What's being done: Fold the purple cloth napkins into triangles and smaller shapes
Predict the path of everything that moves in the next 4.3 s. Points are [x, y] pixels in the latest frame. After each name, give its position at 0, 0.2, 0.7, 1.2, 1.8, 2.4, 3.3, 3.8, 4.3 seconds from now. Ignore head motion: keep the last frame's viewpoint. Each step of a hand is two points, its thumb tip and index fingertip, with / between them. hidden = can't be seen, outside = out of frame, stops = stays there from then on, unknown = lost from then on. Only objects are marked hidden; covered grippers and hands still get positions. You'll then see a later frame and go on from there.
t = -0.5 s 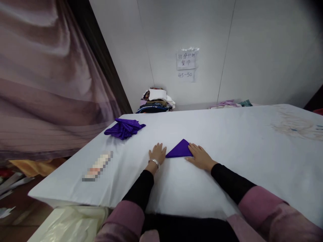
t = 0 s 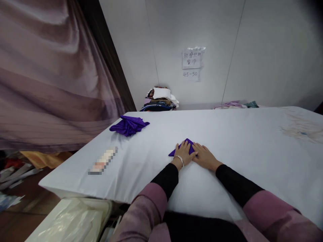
purple cloth napkin: [186, 148] [186, 148] [186, 148] [185, 152] [187, 150] [193, 151] stops
left hand: [195, 151]/[190, 144] [193, 152]/[188, 144] [183, 145]/[180, 144] [182, 150]/[178, 147] [195, 156]/[191, 145] [197, 157]/[192, 146] unknown
right hand: [191, 156]/[191, 145] [190, 157]/[191, 145] [189, 157]/[191, 145] [190, 160]/[188, 147] [192, 161]/[190, 147] [211, 153]/[206, 148] [208, 152]/[206, 153] [211, 154]/[205, 152] [207, 153]/[205, 153]

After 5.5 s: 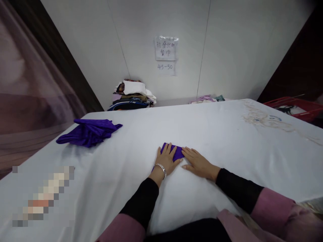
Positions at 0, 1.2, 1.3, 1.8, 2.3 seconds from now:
purple cloth napkin: [176, 153] [173, 153] [172, 153] [167, 157] [168, 158]
right hand: [182, 168]/[180, 151] [180, 166]/[177, 151] [180, 166]/[177, 151] [180, 166]/[177, 151] [181, 154]/[176, 150]

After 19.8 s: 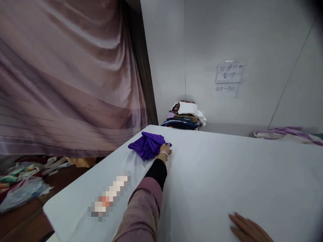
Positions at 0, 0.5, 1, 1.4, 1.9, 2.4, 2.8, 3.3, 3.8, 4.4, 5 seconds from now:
purple cloth napkin: hidden [201, 161] [236, 206] [233, 205] [234, 203] [234, 203] [232, 203] [261, 229] [251, 241] [231, 235] [221, 241]

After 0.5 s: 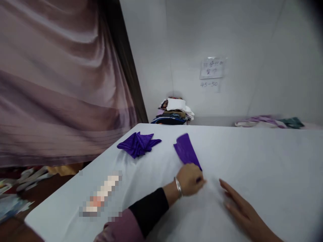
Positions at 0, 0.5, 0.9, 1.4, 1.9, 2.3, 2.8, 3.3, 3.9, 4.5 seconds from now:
purple cloth napkin: [187, 151] [216, 184] [214, 184] [215, 183] [215, 183] [213, 183] [231, 197] [225, 208] [211, 207] [202, 213]
left hand: [203, 179]/[201, 180] [210, 189]/[209, 179] [205, 180]/[198, 168] [203, 180]/[199, 169] [204, 183]/[199, 169] [206, 183]/[204, 174] [192, 196]/[192, 187] [180, 202]/[178, 192] [164, 205]/[164, 207] [166, 209]/[170, 207]
right hand: [226, 204]/[222, 183] [227, 196]/[226, 173] [224, 194]/[221, 176] [220, 204]/[217, 197] [229, 196]/[224, 195] [218, 196]/[218, 186] [281, 206]/[274, 201] [289, 214]/[297, 226] outside [230, 204]/[225, 202]

